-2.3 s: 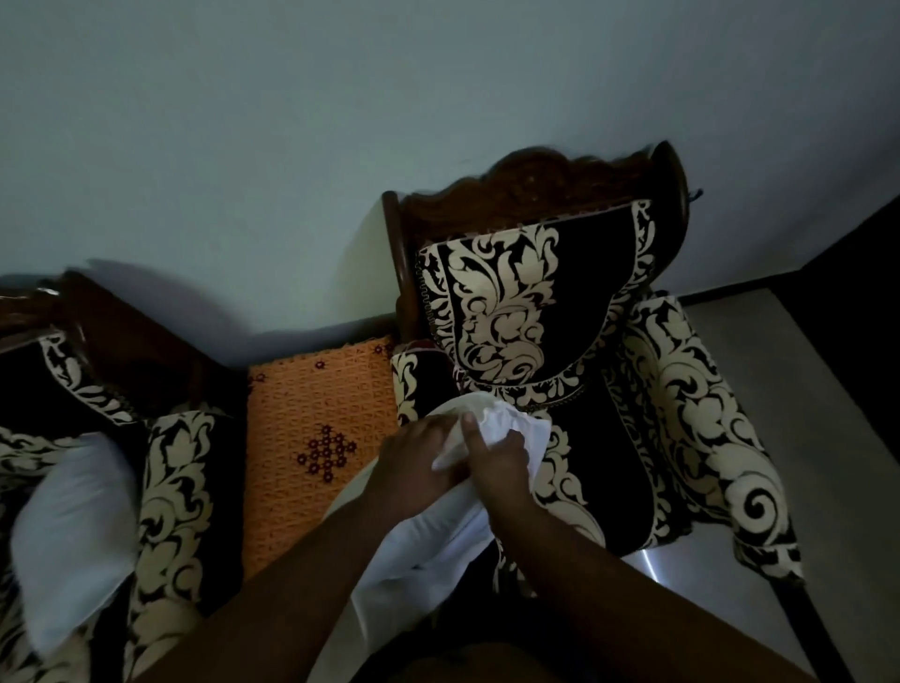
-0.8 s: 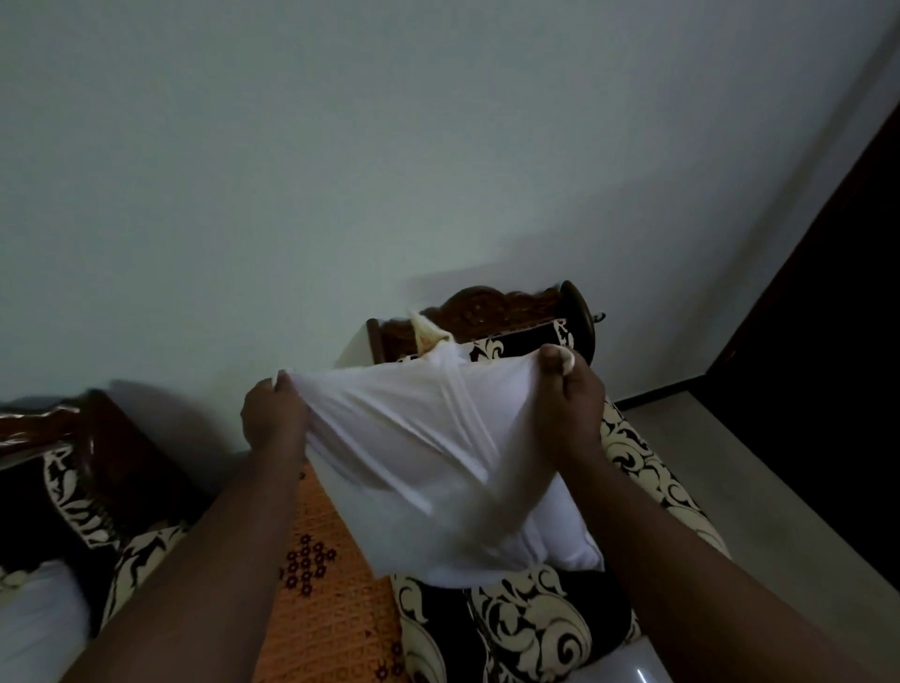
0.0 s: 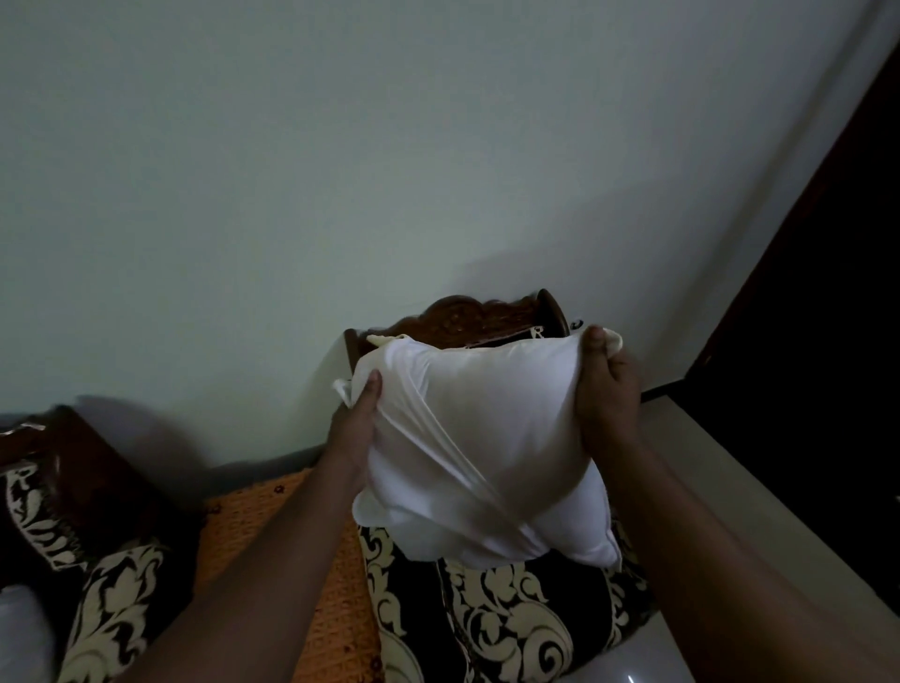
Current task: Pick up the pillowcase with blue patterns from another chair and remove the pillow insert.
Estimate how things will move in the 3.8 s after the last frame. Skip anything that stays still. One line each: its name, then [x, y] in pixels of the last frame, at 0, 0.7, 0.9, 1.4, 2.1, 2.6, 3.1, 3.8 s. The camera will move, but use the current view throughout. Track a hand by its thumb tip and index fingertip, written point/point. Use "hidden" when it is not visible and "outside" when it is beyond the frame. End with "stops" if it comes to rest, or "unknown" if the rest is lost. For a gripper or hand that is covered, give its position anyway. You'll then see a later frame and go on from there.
pillowcase with blue animal print and white back: [419, 472] [404, 445] [387, 473] [405, 450] [373, 473] [358, 494] [343, 523] [397, 522]
white pillow insert: [513, 437] [516, 485] [507, 494] [534, 468] [510, 445] [506, 416] [512, 500] [510, 436]
left hand: [375, 366]/[378, 387] [376, 338]/[362, 344] [410, 349]/[401, 354] [335, 349]/[308, 352] [325, 376]/[306, 410] [333, 467]/[323, 470] [349, 482]/[337, 500] [389, 492]/[380, 510]
right hand: [598, 327]/[572, 346] [450, 412]/[486, 406] [438, 426]/[462, 416] [491, 397]/[523, 406] [538, 374]/[554, 383] [572, 355]/[590, 381] [521, 449]/[530, 445] [451, 471]/[452, 478]

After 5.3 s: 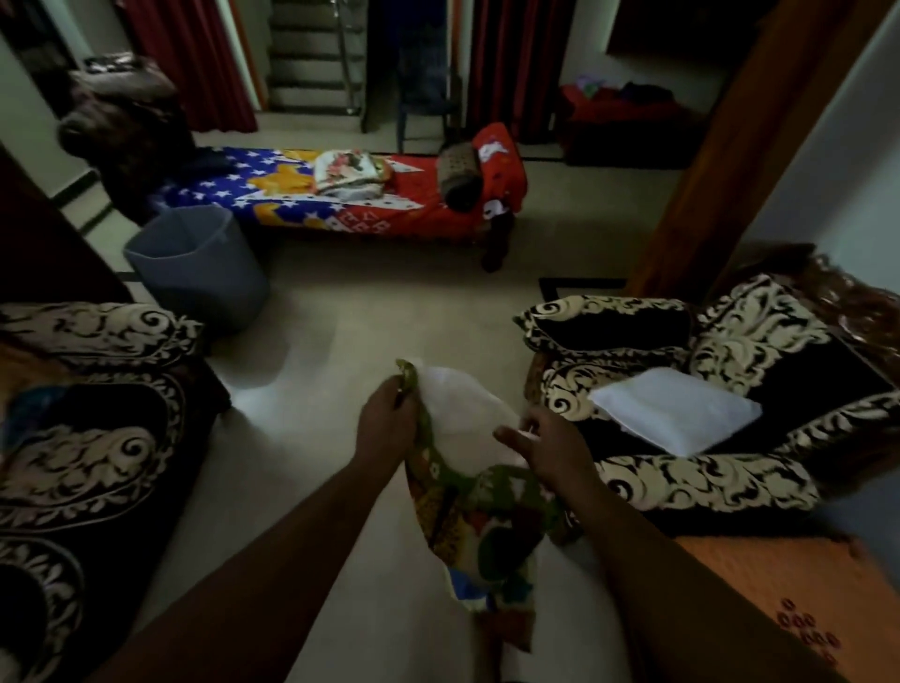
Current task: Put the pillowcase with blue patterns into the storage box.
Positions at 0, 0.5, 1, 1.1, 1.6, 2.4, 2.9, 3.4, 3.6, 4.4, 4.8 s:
pillowcase with blue animal print and white back: [478, 500] [412, 410] [394, 372] [385, 364] [352, 339] [321, 299] [289, 286] [249, 279] [231, 257] [222, 249] [224, 282]
left hand: [410, 391]/[421, 387] [329, 317]/[319, 291] [282, 300]/[275, 290] [260, 287]/[250, 273] [236, 239]/[230, 246] [281, 174]/[282, 174] [207, 163]/[212, 158] [155, 158]/[158, 156] [149, 140]/[151, 140] [142, 143]/[129, 160] [140, 172]/[132, 175]
right hand: [493, 424]/[526, 441] [507, 357]/[502, 343] [444, 259]/[448, 257] [421, 253]/[430, 246] [383, 214]/[384, 226] [282, 173]/[277, 184] [243, 176]/[244, 167] [204, 135]/[211, 136] [190, 108]/[196, 115] [154, 129]/[166, 127] [171, 161]/[164, 163]

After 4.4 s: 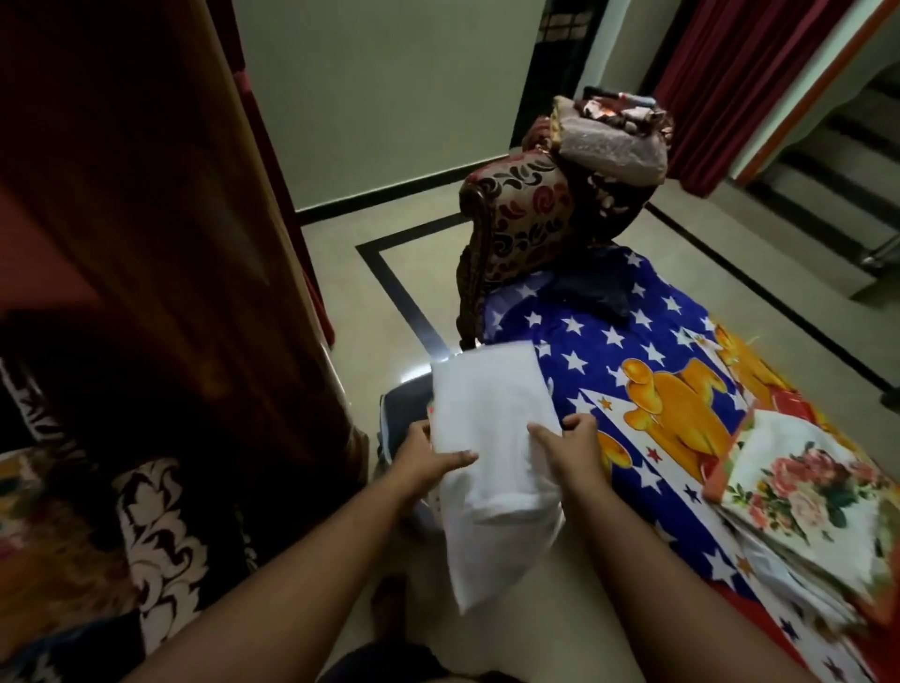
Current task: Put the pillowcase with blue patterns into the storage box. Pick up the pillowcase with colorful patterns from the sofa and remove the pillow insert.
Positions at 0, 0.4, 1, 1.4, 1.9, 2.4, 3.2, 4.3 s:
pillowcase with blue animal print and white back: [495, 458] [462, 480] [445, 470] [445, 468] [445, 468] hidden hidden hidden
left hand: [481, 456]/[443, 427] [449, 435]/[439, 417] [450, 416]/[457, 418] [460, 421]/[441, 424] [430, 547]/[388, 542] outside unknown
right hand: [534, 421]/[563, 419] [517, 439]/[509, 417] [527, 399]/[517, 393] [514, 396]/[509, 393] [482, 476]/[464, 465] outside outside outside

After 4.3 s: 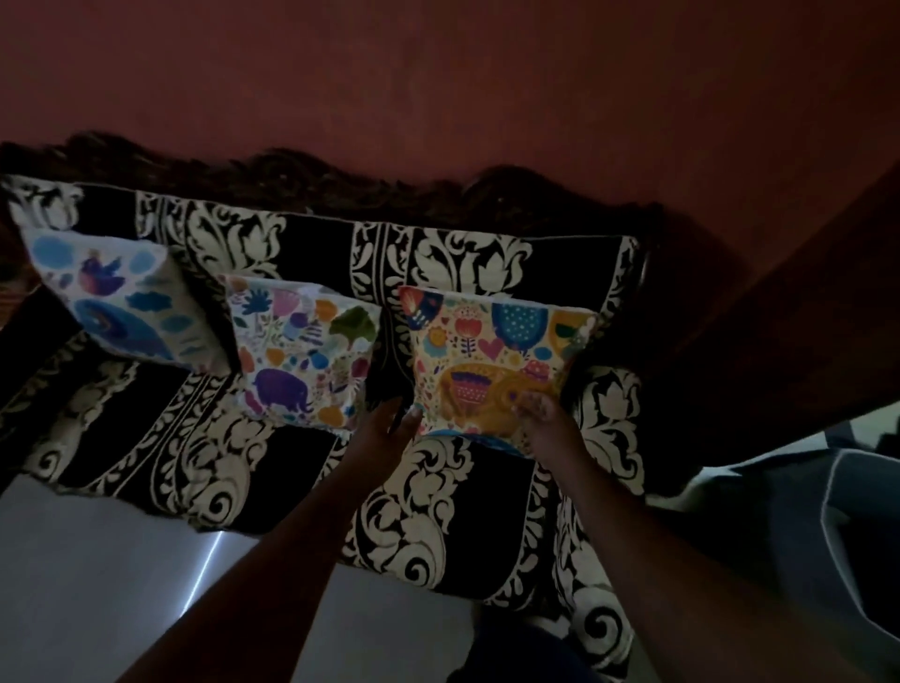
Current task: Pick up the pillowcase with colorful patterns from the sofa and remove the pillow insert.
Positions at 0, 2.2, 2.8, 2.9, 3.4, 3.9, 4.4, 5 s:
colorful pillowcase with orange elephant print: [489, 369] [456, 443] [441, 425] [437, 429] [447, 421] [436, 392] [425, 301] [430, 313]
white pillow insert: hidden [447, 393] [432, 372] [428, 366] [444, 322] [431, 292] [437, 241] [468, 241]
left hand: [420, 410]/[404, 397] [401, 409]/[404, 416] [387, 383]/[363, 379] [398, 381]/[390, 399] [405, 325]/[420, 326] [414, 263]/[412, 285] [338, 195]/[330, 212] [293, 258]/[289, 257]
right hand: [512, 404]/[520, 395] [479, 393]/[509, 414] [426, 406]/[417, 396] [421, 397]/[406, 383] [463, 330]/[468, 324] [445, 273]/[453, 278] [488, 213]/[478, 187] [549, 181]/[551, 144]

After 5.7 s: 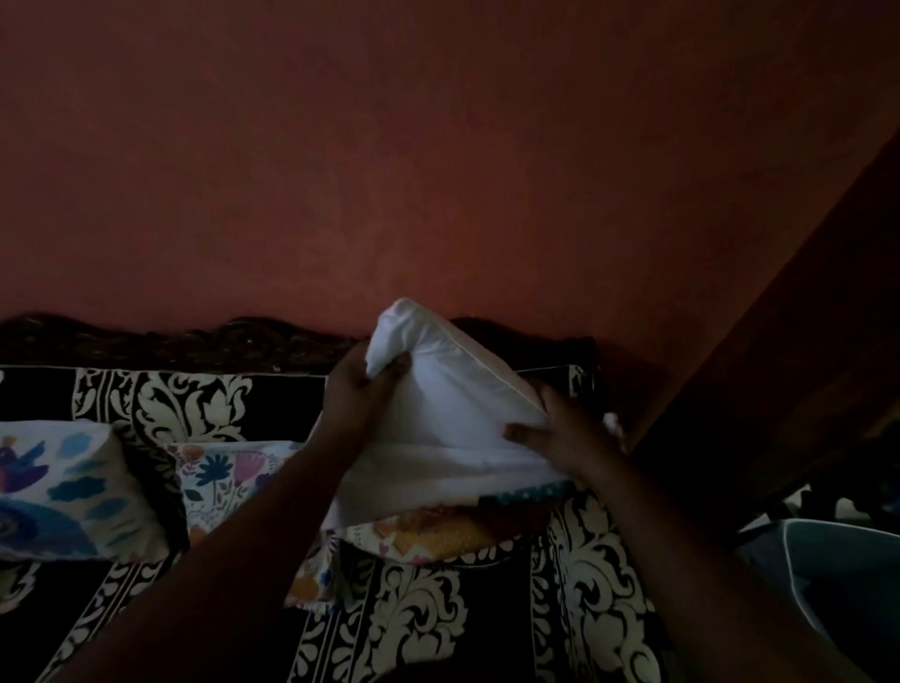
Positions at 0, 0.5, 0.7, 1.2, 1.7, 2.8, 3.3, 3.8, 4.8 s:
colorful pillowcase with orange elephant print: [443, 500] [444, 506] [452, 500] [443, 531] [446, 532] [402, 422] [383, 482] [373, 482] [378, 470]
white pillow insert: [443, 401] [423, 414] [368, 421] [379, 490] [381, 485] [489, 477] [497, 485] [488, 511] [500, 471]
left hand: [406, 359]/[401, 353] [402, 385]/[356, 327] [477, 453]/[454, 385] [480, 441]/[448, 401] [457, 412]/[440, 403] [395, 376]/[371, 365] [331, 374]/[336, 392] [354, 364]/[316, 363] [352, 396]/[331, 390]
right hand: [496, 428]/[520, 377] [485, 423]/[492, 411] [458, 416]/[461, 402] [503, 389]/[511, 386] [521, 379]/[519, 386] [501, 382]/[500, 370] [501, 378]/[508, 363] [465, 438]/[474, 440] [496, 416]/[498, 411]

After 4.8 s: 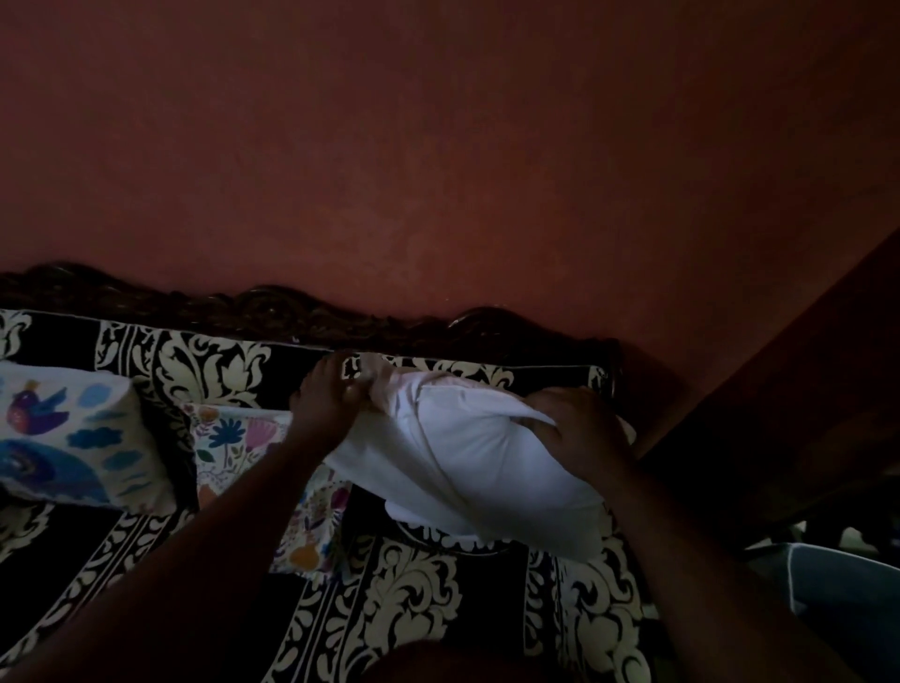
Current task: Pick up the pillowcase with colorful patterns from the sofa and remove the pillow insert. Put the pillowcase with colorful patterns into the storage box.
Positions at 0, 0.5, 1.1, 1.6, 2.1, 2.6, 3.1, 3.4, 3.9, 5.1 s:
colorful pillowcase with orange elephant print: [394, 451] [387, 479] [386, 465] [362, 471] [344, 506] [404, 577] [430, 584] [392, 611] outside hidden
white pillow insert: [513, 465] [515, 457] [516, 476] [501, 448] [533, 480] [512, 544] [557, 593] stops
left hand: [375, 375]/[353, 366] [429, 383]/[422, 372] [420, 365]/[407, 358] [338, 389]/[321, 389] [326, 437]/[315, 440] [394, 501]/[381, 494] [419, 531]/[426, 496] [390, 545]/[426, 555] [368, 526]/[391, 511] outside
right hand: [521, 410]/[522, 405] [523, 403]/[533, 382] [464, 431]/[487, 422] [520, 401]/[537, 400] [542, 437]/[559, 443] [519, 495]/[530, 505] [472, 536]/[475, 528] [434, 573]/[472, 495] outside unknown

